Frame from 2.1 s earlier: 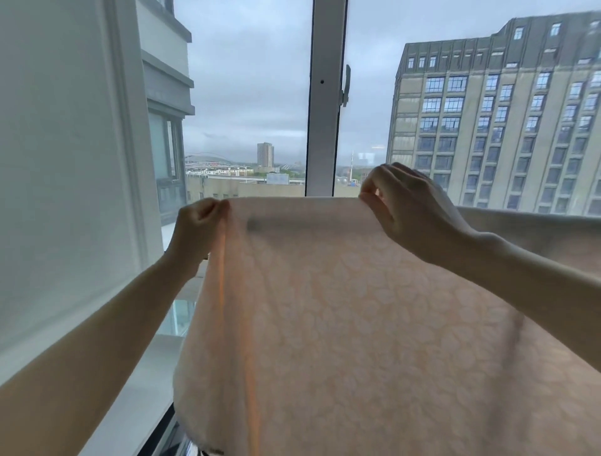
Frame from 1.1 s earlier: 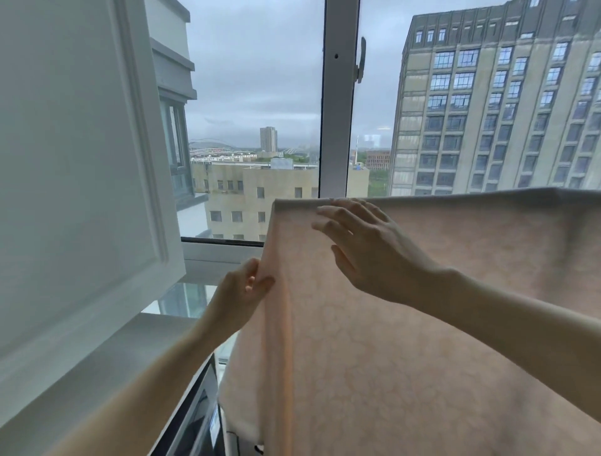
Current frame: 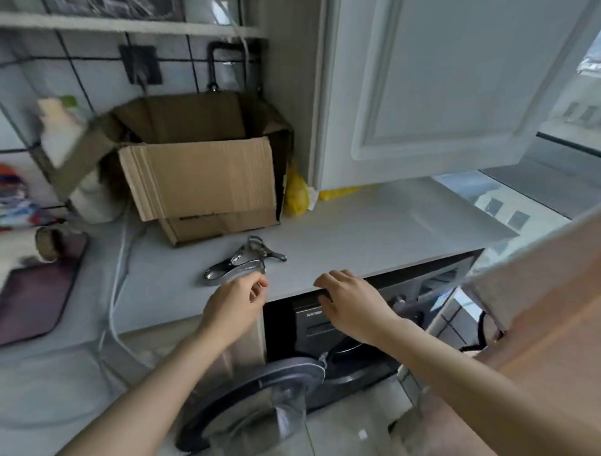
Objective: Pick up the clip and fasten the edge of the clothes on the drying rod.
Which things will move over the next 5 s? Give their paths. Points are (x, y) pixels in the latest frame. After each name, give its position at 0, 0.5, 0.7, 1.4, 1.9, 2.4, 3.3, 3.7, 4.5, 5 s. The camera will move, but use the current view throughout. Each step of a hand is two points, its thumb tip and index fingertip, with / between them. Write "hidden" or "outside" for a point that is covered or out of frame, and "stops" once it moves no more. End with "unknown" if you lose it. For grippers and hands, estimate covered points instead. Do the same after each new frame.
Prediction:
metal clip: (230, 271) (231, 269) (239, 267) (232, 250) (239, 248) (310, 306) outside outside hidden hidden
metal clip: (261, 250) (261, 250) (261, 250) (272, 253) (294, 275) (358, 357) outside outside hidden hidden
left hand: (264, 289)/(267, 288) (221, 283)/(221, 264) (240, 280)/(232, 252) (246, 257)/(233, 234) (253, 254)/(242, 219) (311, 328)/(321, 269) outside outside unknown
right hand: (321, 291)/(314, 279) (259, 272)/(282, 247) (257, 268)/(290, 243) (272, 265)/(287, 249) (282, 274)/(309, 260) (343, 353)/(391, 344) outside unknown

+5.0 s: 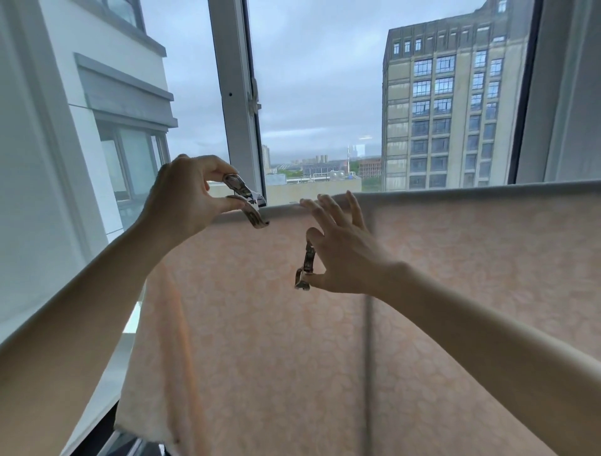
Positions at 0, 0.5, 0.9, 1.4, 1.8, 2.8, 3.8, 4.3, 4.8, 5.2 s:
metal clip: (248, 200) (257, 197) (260, 210) (255, 200) (255, 200) hidden hidden hidden hidden hidden
metal clip: (306, 268) (309, 263) (315, 251) (368, 247) (422, 238) outside outside outside outside outside
left hand: (251, 205)/(239, 177) (260, 209)/(252, 158) (260, 209)/(262, 154) (352, 197)/(359, 185) (407, 206)/(414, 189) (586, 199)/outside outside outside outside outside
right hand: (302, 277)/(318, 242) (303, 274)/(317, 241) (312, 258)/(327, 226) (368, 251)/(387, 223) (418, 246)/(433, 205) outside outside outside outside outside

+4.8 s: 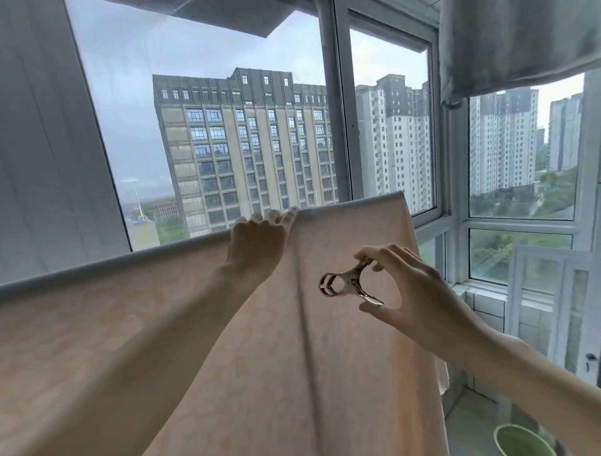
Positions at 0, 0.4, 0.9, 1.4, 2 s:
metal clip: (347, 282) (373, 251) (376, 200) (357, 196) (355, 200)
left hand: (284, 229)/(291, 201) (319, 210)/(310, 207) (350, 203)/(337, 206) (342, 212)/(335, 212) (334, 211)/(330, 208)
right hand: (358, 312)/(353, 257) (381, 274)/(379, 229) (389, 213)/(384, 172) (368, 191)/(353, 163) (367, 196)/(348, 163)

